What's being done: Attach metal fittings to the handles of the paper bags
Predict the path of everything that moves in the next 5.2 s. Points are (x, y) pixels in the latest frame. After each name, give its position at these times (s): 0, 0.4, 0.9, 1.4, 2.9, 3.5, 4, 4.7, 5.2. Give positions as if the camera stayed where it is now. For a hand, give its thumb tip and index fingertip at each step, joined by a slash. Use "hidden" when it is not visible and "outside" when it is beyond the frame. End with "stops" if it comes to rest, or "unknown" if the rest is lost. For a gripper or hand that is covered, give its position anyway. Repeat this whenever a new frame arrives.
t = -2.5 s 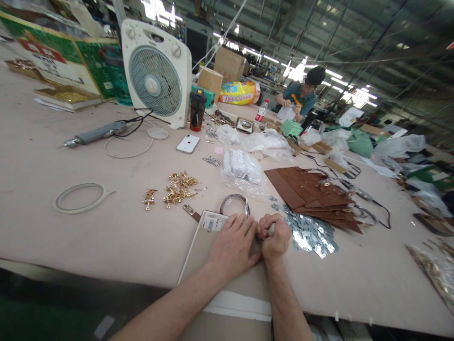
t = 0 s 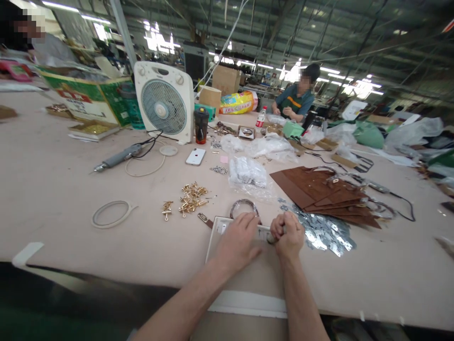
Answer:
gray tape-wrapped hand tool: (275, 235) (279, 231) (257, 230) (254, 236) (259, 228) (250, 220) (253, 227) (249, 230) (247, 220)
left hand: (259, 249)/(261, 221) (245, 238)/(248, 233) (243, 237)/(245, 233) (244, 236)/(245, 232) (244, 237)/(243, 232) (244, 236)/(245, 232) (244, 238)/(248, 230) (244, 237)/(248, 229) (250, 241)/(246, 225)
right hand: (286, 213)/(282, 226) (292, 210)/(288, 223) (273, 211)/(268, 225) (272, 225)/(266, 239) (274, 207)/(268, 220) (257, 194)/(255, 207) (265, 205)/(262, 221) (261, 211)/(260, 226) (252, 195)/(251, 209)

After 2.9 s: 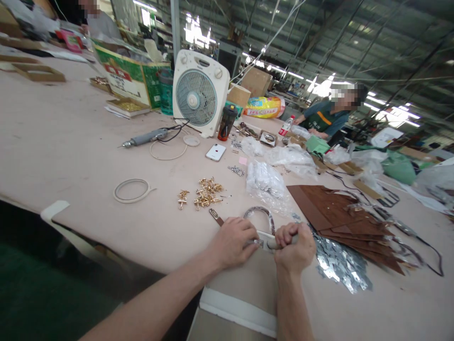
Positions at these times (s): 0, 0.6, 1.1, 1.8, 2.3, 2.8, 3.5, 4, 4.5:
gray tape-wrapped hand tool: (279, 242) (269, 232) (276, 240) (269, 242) (267, 231) (266, 229) (258, 240) (255, 246) (265, 236)
left hand: (258, 247)/(257, 242) (258, 246)/(260, 242) (259, 248)/(263, 241) (259, 248)/(263, 239) (264, 253)/(261, 235) (263, 253)/(259, 237) (262, 253)/(258, 240) (260, 252)/(256, 242) (262, 256)/(254, 242)
right hand: (301, 224)/(291, 236) (282, 206)/(276, 219) (294, 221)/(287, 237) (285, 225)/(281, 241) (277, 206)/(273, 220) (278, 205)/(274, 218) (266, 222)/(265, 238) (262, 236)/(258, 252) (272, 220)/(269, 239)

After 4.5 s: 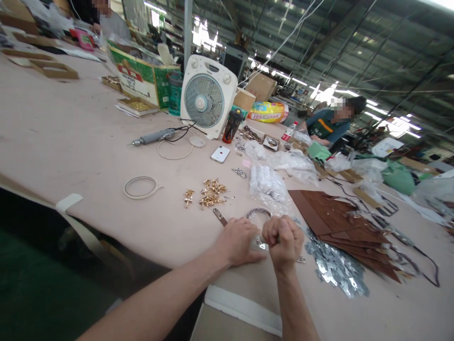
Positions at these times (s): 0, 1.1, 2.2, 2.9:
gray tape-wrapped hand tool: (270, 237) (284, 246) (249, 221) (247, 235)
left hand: (265, 257)/(257, 242) (241, 245)/(246, 224) (241, 242)/(243, 230) (247, 250)/(245, 230)
right hand: (278, 221)/(274, 240) (306, 233)/(297, 242) (260, 199)/(255, 211) (266, 223)/(259, 236)

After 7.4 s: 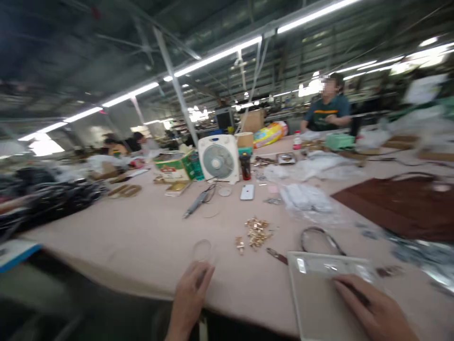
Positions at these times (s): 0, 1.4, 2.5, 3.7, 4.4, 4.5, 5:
long off-white tape strip: (203, 317) (253, 313) (262, 308) (258, 311) (253, 318) stops
left hand: (211, 269)/(213, 272) (327, 290)/(330, 288) (324, 286)/(333, 292) (325, 287)/(333, 288) (314, 296)/(313, 259) (314, 297)/(313, 259) (313, 297)/(320, 273)

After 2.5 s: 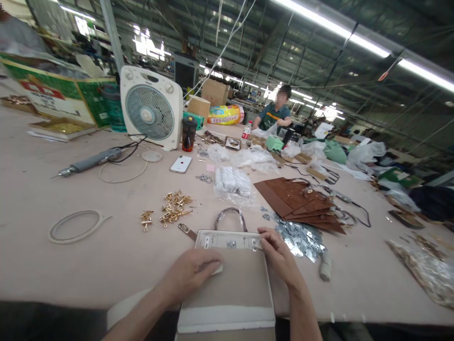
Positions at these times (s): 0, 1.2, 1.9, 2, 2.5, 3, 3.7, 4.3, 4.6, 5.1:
long off-white tape strip: (135, 303) (128, 306) (122, 313) (121, 313) (116, 315) (114, 315) (116, 314) stops
left hand: (218, 265)/(223, 268) (218, 265)/(225, 264) (206, 274)/(218, 239) (205, 275)/(218, 239) (204, 276)/(219, 252) (204, 275)/(210, 279) (206, 272)/(207, 278) stops
right hand: (264, 239)/(262, 245) (252, 235)/(252, 233) (214, 273)/(208, 260) (212, 272)/(205, 259) (213, 271)/(206, 271) (213, 272)/(208, 276) (249, 248)/(246, 248) (229, 239)/(228, 245) (227, 239)/(228, 245) (227, 239)/(226, 232)

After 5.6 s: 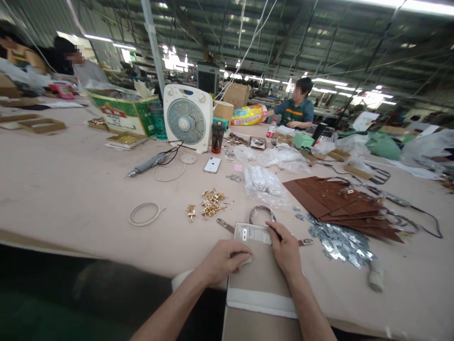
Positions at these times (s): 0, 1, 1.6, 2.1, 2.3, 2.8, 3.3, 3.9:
long off-white tape strip: (182, 278) (180, 281) (181, 279) outside (166, 333) (187, 309) (204, 290) (164, 296)
left hand: (249, 258)/(254, 257) (240, 270)/(251, 235) (236, 267)/(243, 266) (219, 289)/(219, 298) (201, 310)/(197, 328) (205, 294)/(204, 306) (215, 277)/(213, 289) (229, 271)/(235, 275)
right hand: (271, 228)/(267, 223) (246, 262)/(240, 259) (246, 269)/(239, 270) (226, 288)/(222, 294) (210, 309)/(209, 315) (213, 292)/(212, 301) (226, 291)/(222, 297) (249, 229)/(247, 230)

